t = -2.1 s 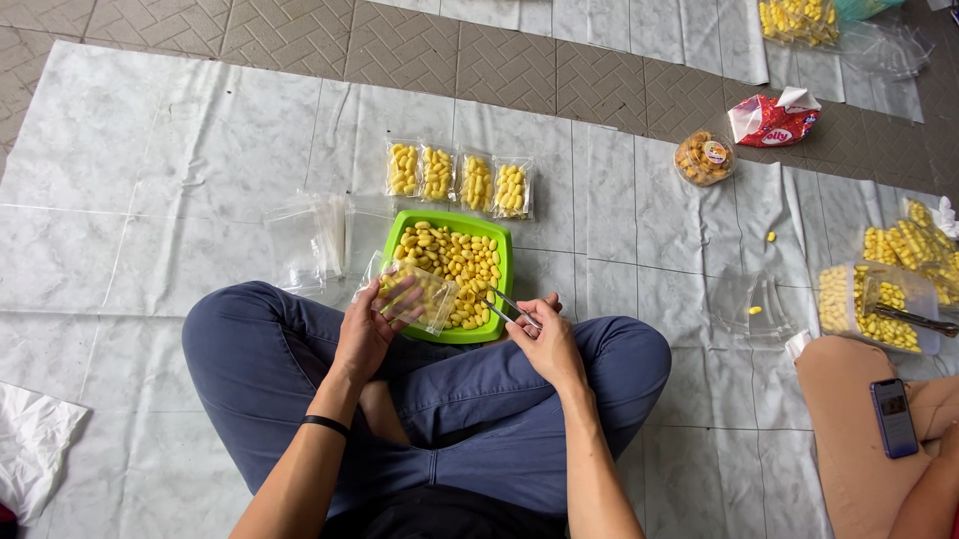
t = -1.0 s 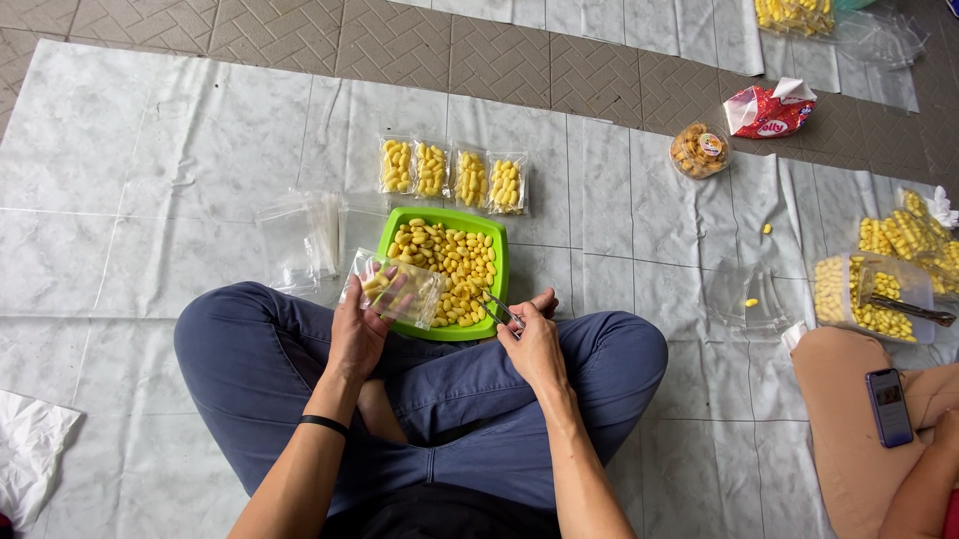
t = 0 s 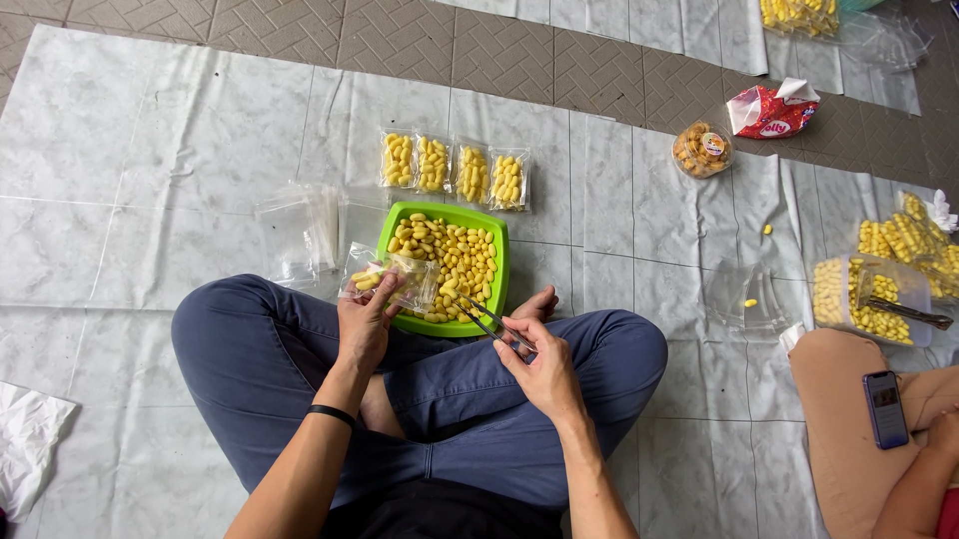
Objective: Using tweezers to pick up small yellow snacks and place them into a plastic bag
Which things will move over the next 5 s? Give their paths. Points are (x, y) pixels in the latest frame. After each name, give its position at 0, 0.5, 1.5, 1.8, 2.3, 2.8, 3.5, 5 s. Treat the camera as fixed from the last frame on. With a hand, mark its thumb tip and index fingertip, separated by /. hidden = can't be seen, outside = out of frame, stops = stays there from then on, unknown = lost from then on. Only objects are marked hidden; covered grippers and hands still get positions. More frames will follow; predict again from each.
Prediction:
clear plastic bag with yellow snacks: (390, 279) (391, 279) (416, 290) (411, 285) (404, 277) (403, 278) (406, 278) (415, 289)
metal tweezers: (491, 323) (472, 323) (454, 319) (473, 328) (511, 314) (507, 317) (498, 312) (482, 323)
left hand: (394, 274)/(381, 268) (393, 279)/(381, 273) (403, 279)/(412, 276) (399, 277)/(409, 275) (395, 277)/(398, 261) (406, 289)/(399, 263) (410, 294)/(400, 264) (415, 300)/(412, 272)
right hand: (497, 344)/(500, 324) (471, 341)/(472, 322) (453, 336)/(461, 313) (471, 346)/(479, 320) (513, 332)/(518, 313) (508, 332)/(513, 314) (505, 328)/(505, 312) (485, 342)/(480, 318)

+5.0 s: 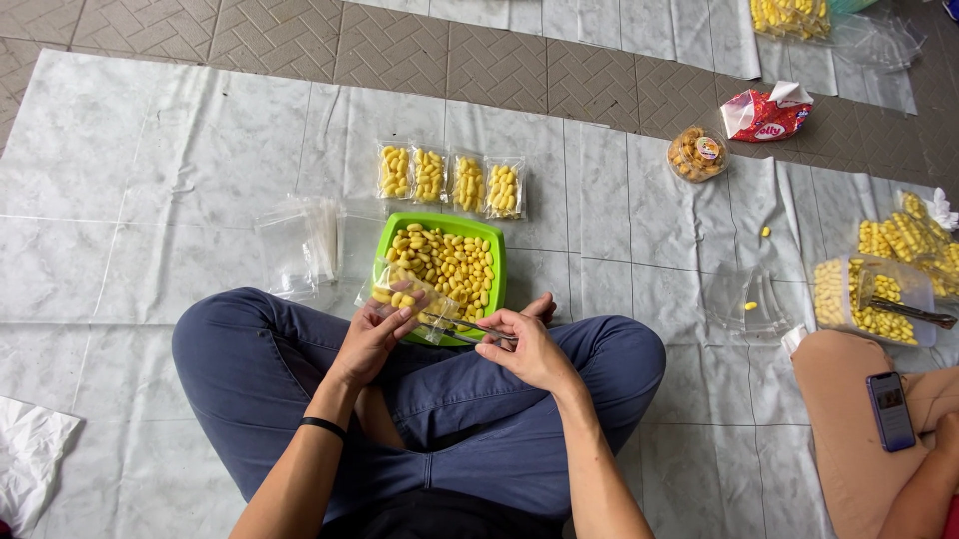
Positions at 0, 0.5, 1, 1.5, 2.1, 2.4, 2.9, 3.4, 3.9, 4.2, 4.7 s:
clear plastic bag with yellow snacks: (411, 298) (407, 295) (400, 288) stops
metal tweezers: (477, 331) (478, 329) (493, 324) (496, 328) (487, 331) (491, 329) (481, 326) (473, 331) (479, 332) (505, 321) (484, 331)
right hand: (480, 349)/(475, 325) (494, 348)/(489, 323) (507, 346)/(503, 318) (498, 344)/(500, 324) (495, 344)/(494, 330) (500, 349)/(499, 328) (490, 346)/(489, 326) (477, 349)/(478, 331) (483, 351)/(481, 326) (511, 343)/(512, 317) (486, 346)/(492, 328)

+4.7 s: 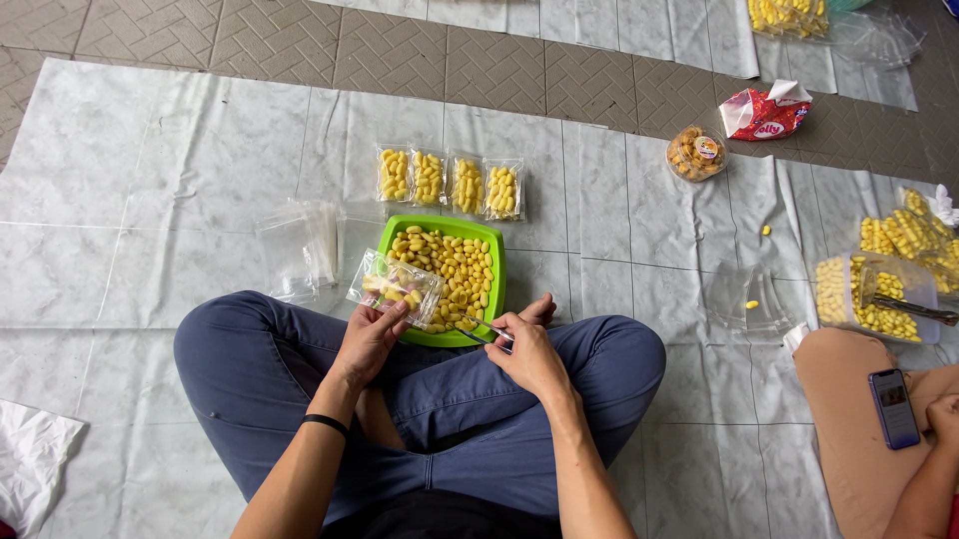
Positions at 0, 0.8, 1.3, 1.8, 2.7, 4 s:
metal tweezers: (484, 332) (476, 326) (481, 330) (471, 328) (470, 330) (506, 325)
right hand: (486, 347)/(492, 329) (484, 342)/(487, 327) (489, 351)/(490, 332) (476, 347)/(477, 330) (470, 349)/(473, 328) (509, 348)/(515, 327)

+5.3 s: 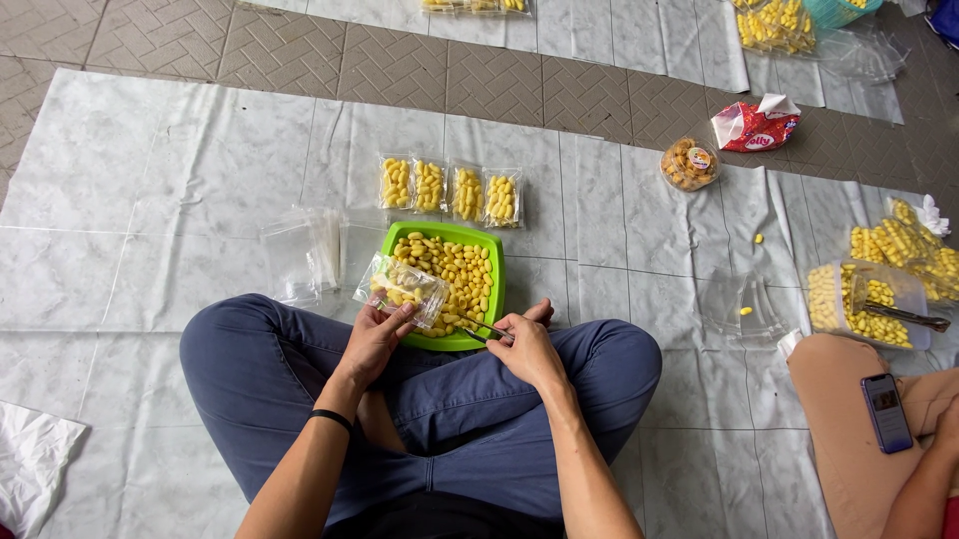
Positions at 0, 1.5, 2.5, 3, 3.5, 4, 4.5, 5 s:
metal tweezers: (482, 331) (484, 325) (483, 336) (485, 330) (495, 338) (466, 329) (454, 327) (469, 335)
right hand: (487, 346)/(495, 332) (487, 336)/(494, 321) (487, 348)/(483, 330) (488, 346)/(485, 327) (491, 353)/(490, 332) (478, 347)/(478, 331) (455, 346)/(461, 327) (467, 353)/(473, 330)

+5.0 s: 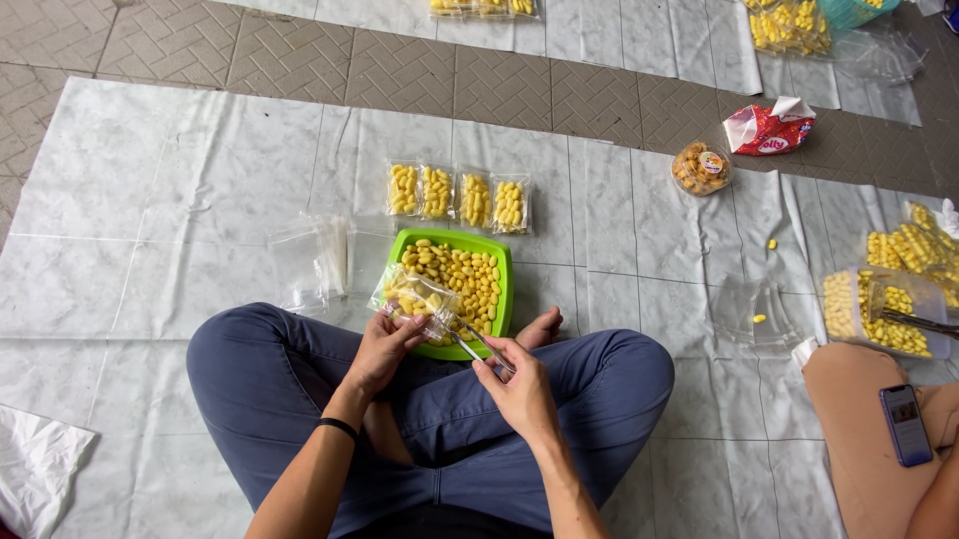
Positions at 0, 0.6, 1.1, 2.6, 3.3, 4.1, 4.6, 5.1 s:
metal tweezers: (478, 344) (476, 346) (477, 349) (496, 304) (480, 324) (493, 337) (484, 336) (477, 338)
left hand: (425, 313)/(418, 301) (425, 322)/(419, 307) (429, 330)/(415, 310) (412, 307)/(402, 290) (413, 309)/(402, 289) (420, 313)/(408, 292) (422, 316)/(413, 298) (424, 319)/(415, 303)
right hand: (476, 363)/(482, 339) (469, 363)/(478, 338) (471, 363)/(478, 341) (491, 319)/(499, 298) (488, 337)/(485, 319) (494, 351)/(495, 328) (486, 354)/(488, 330) (472, 351)/(478, 329)

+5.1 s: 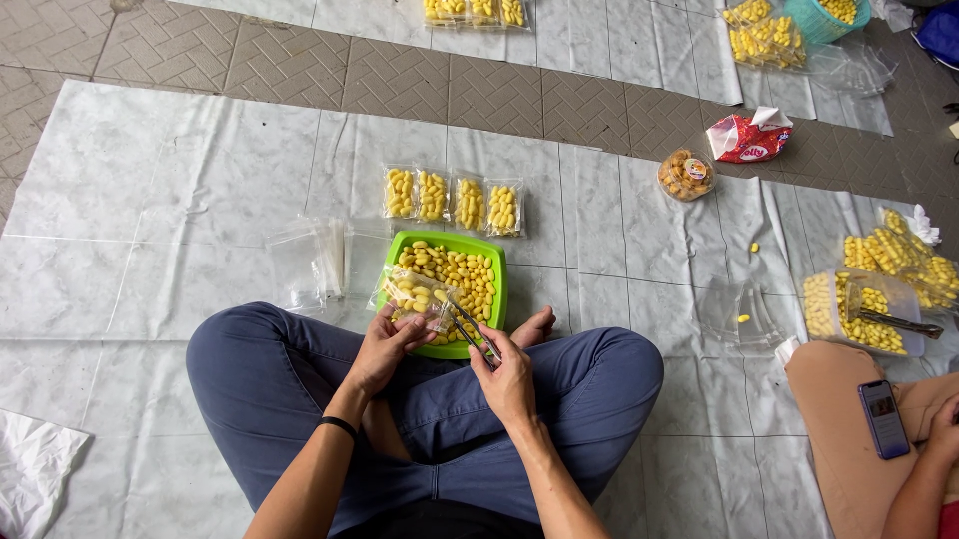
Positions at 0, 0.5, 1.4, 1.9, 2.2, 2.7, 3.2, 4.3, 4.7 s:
clear plastic bag with yellow snacks: (415, 299) (412, 294) (404, 291) (400, 287) (399, 288) (403, 286) (402, 287) (410, 295) (405, 295)
metal tweezers: (475, 335) (479, 336) (505, 334) (474, 337) (480, 326) (472, 315) (499, 323) (476, 335) (486, 334)
left hand: (422, 318)/(413, 302) (417, 317)/(409, 301) (414, 312)/(403, 296) (411, 307)/(398, 289) (410, 308)/(397, 289) (414, 306)/(401, 286) (411, 308)/(398, 291) (428, 312)/(416, 298) (421, 309)/(413, 294)
right hand: (470, 348)/(476, 326) (477, 353)/(484, 332) (501, 349)/(507, 329) (476, 345)/(482, 328) (492, 342)/(494, 321) (492, 326)/(479, 316) (503, 337)/(498, 317) (473, 347)/(476, 328) (485, 352)/(488, 330)

